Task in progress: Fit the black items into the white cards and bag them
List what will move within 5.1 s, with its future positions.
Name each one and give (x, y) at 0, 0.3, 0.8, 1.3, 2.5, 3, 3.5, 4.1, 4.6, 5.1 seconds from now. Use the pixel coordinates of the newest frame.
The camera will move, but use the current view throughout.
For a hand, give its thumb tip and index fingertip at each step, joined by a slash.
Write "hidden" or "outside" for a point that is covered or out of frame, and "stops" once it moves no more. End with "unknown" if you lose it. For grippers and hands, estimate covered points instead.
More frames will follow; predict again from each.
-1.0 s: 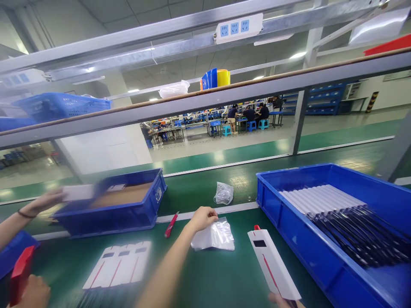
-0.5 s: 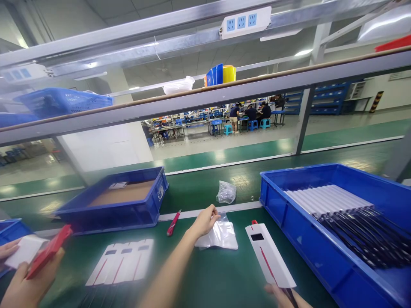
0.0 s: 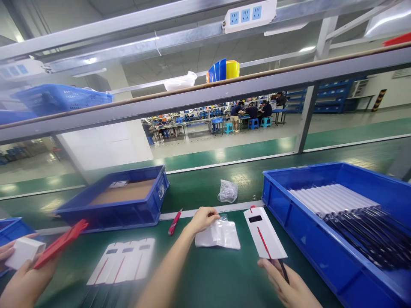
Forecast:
white card holding black-handled utensil: (265, 234) (250, 202) (232, 199) (235, 198) (207, 235) (208, 231) (208, 238) (208, 247) (221, 229) (209, 230)
clear plastic bag: (218, 233) (217, 233) (213, 225) (185, 244) (191, 290) (199, 291) (206, 294) (201, 302) (207, 282) (205, 285)
left hand: (219, 216)/(220, 221) (220, 217)/(221, 221) (202, 208)/(205, 214) (176, 225)/(179, 234) (183, 266)/(187, 280) (196, 276)/(198, 288) (193, 267)/(195, 283) (199, 277)/(198, 289) (197, 283)/(197, 282) (52, 258)/(84, 260)
right hand: (261, 257)/(264, 273) (240, 220)/(241, 223) (228, 216)/(230, 213) (227, 211)/(226, 223) (201, 277)/(206, 283) (203, 271)/(210, 284) unknown

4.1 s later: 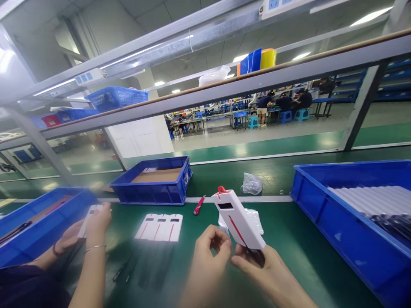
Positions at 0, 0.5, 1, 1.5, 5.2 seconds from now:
white card holding black-handled utensil: (238, 221) (249, 210) (237, 210) (229, 221) hidden
clear plastic bag: (231, 259) (236, 249) (235, 247) (236, 263) (229, 272)
left hand: (230, 240)/(230, 248) (228, 245)/(227, 245) (133, 204)/(147, 212) (242, 259)/(243, 257) (228, 251)/(231, 269)
right hand: (233, 253)/(238, 258) (242, 242)/(244, 248) (237, 240)/(238, 241) (231, 262)/(235, 262) unknown

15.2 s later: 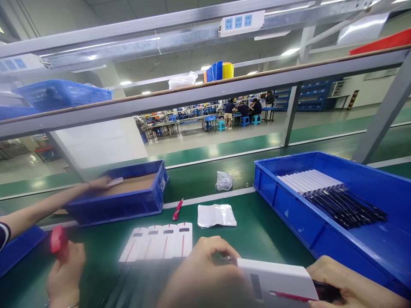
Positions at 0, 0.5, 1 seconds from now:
white card holding black-handled utensil: (277, 284) (270, 279) (264, 266)
clear plastic bag: (239, 279) (240, 273) (236, 259)
left hand: (246, 275)/(244, 268) (257, 267)/(248, 262) (232, 253)/(240, 232)

